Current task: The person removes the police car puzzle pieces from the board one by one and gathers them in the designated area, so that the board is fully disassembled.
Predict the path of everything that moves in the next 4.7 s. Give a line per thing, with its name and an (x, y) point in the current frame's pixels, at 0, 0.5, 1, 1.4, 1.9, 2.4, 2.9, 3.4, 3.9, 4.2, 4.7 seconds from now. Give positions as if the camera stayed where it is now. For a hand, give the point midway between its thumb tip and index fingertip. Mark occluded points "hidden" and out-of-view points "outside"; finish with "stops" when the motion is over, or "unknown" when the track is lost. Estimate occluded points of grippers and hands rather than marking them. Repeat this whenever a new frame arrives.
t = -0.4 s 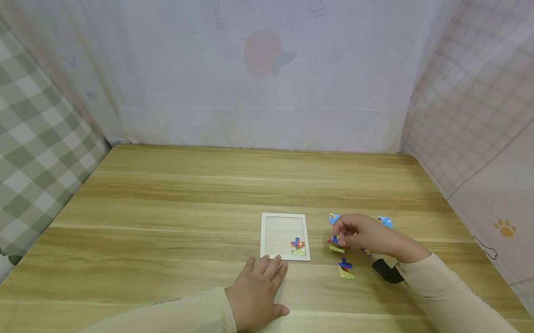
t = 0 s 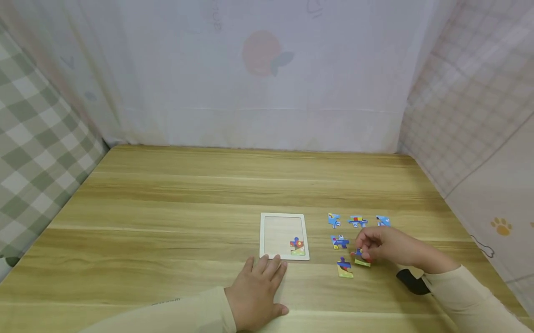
blue, red and green puzzle edge piece: (361, 257) (373, 270) stops
multicolored puzzle corner piece: (297, 247) (297, 247) (297, 247) (297, 247) (297, 247) (297, 246) (297, 246) (297, 244) (297, 243) (302, 242) (326, 242)
right hand: (368, 255) (378, 268) (376, 269) (361, 249) (320, 245) (303, 249) (301, 251) (301, 251) (301, 247) (307, 244) (333, 244)

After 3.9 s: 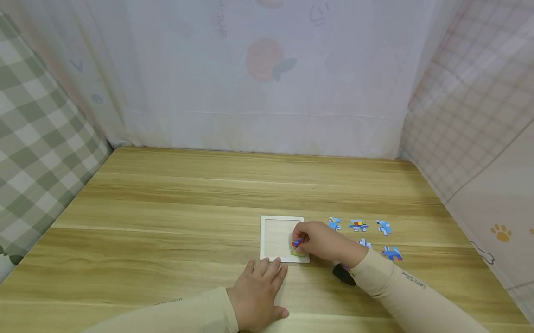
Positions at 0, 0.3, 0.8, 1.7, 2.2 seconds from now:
multicolored puzzle corner piece: (298, 246) (303, 245) (327, 245) (390, 258) (403, 273)
right hand: (302, 250) (308, 246) (333, 247) (394, 258) (406, 273)

